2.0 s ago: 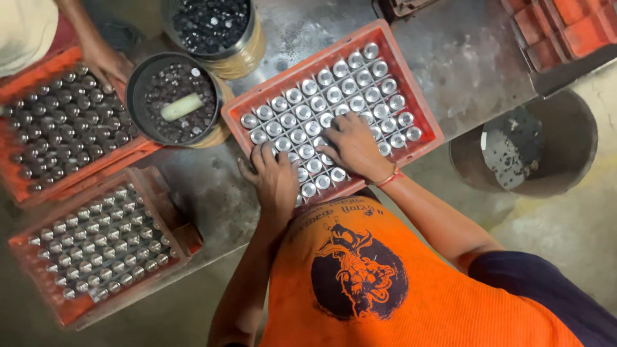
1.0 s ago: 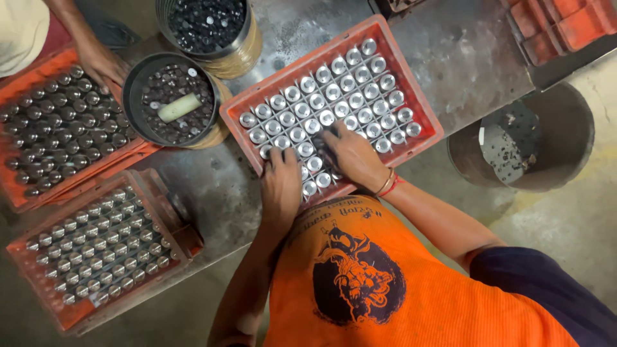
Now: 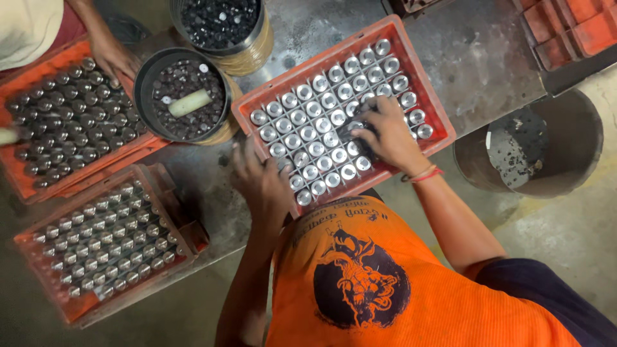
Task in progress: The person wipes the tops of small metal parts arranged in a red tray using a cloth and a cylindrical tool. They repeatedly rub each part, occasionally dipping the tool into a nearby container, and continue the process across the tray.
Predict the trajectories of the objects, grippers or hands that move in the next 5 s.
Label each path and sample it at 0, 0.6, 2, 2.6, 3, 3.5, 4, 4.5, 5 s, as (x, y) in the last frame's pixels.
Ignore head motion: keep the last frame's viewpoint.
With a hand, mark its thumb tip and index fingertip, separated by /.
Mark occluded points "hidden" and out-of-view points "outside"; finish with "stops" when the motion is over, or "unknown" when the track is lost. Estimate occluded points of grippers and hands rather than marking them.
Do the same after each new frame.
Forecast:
shiny metal cylinders: hidden hidden (298, 153) (309, 147) hidden hidden hidden hidden hidden
shiny metal cylinders: hidden hidden (406, 100) (383, 117) hidden hidden hidden hidden hidden
shiny metal cylinders: hidden hidden hidden hidden hidden (289, 130) (303, 129) hidden hidden
shiny metal cylinders: hidden hidden hidden hidden hidden hidden (402, 97) (371, 118) hidden
left hand: (287, 167)/(277, 164) (296, 162)/(278, 148) (281, 151)/(281, 142) (321, 150)/(319, 142) (316, 131)/(301, 131) (268, 127)/(272, 118) (321, 134)/(310, 125) (304, 137)/(284, 140) (280, 140)/(271, 140)
right hand: (355, 135)/(360, 121) (348, 141)/(353, 125) (412, 88)/(405, 82) (380, 127)/(381, 110) (360, 130)/(370, 118) (360, 127)/(369, 118) (406, 88)/(397, 82) (368, 134)/(364, 123) (353, 110)/(360, 101)

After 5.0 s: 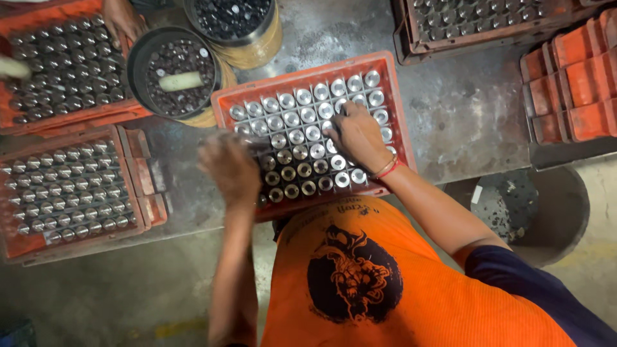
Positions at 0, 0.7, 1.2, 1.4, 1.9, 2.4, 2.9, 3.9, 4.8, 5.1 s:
shiny metal cylinders: hidden (362, 114) (334, 120) hidden hidden hidden hidden hidden hidden hidden
left hand: (246, 141)/(239, 139) (275, 145)/(263, 135) (269, 149)/(261, 141) (266, 144)/(253, 133) (249, 142)/(231, 137) (249, 140)/(228, 129) (254, 155)/(245, 137) (208, 116)/(207, 109) (258, 137)/(244, 127) (271, 127)/(256, 121)
right hand: (326, 132)/(336, 125) (365, 95)/(354, 96) (327, 136)/(326, 123) (316, 140)/(324, 122) (315, 126)/(324, 123) (310, 139)/(322, 128) (316, 132)/(326, 122) (315, 134)/(319, 126) (324, 112)/(321, 110) (301, 134)/(311, 118)

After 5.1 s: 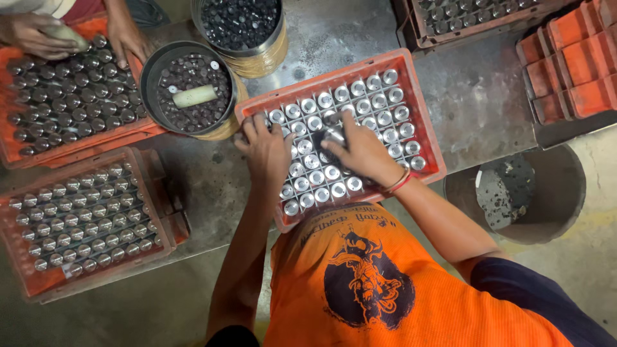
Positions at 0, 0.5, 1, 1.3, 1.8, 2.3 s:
shiny metal cylinders: hidden hidden hidden hidden (366, 105) (335, 113)
shiny metal cylinders: hidden hidden hidden (268, 120) (255, 117) (239, 113)
left hand: (293, 134)/(276, 130) (246, 113)/(253, 113) (292, 141)/(279, 128) (294, 141)/(283, 130) (264, 121)/(248, 115) (205, 104)/(227, 102)
right hand: (328, 138)/(335, 122) (333, 147)/(327, 136) (322, 122)/(332, 116) (325, 125)/(335, 117) (356, 100)/(352, 97) (328, 133)/(331, 117)

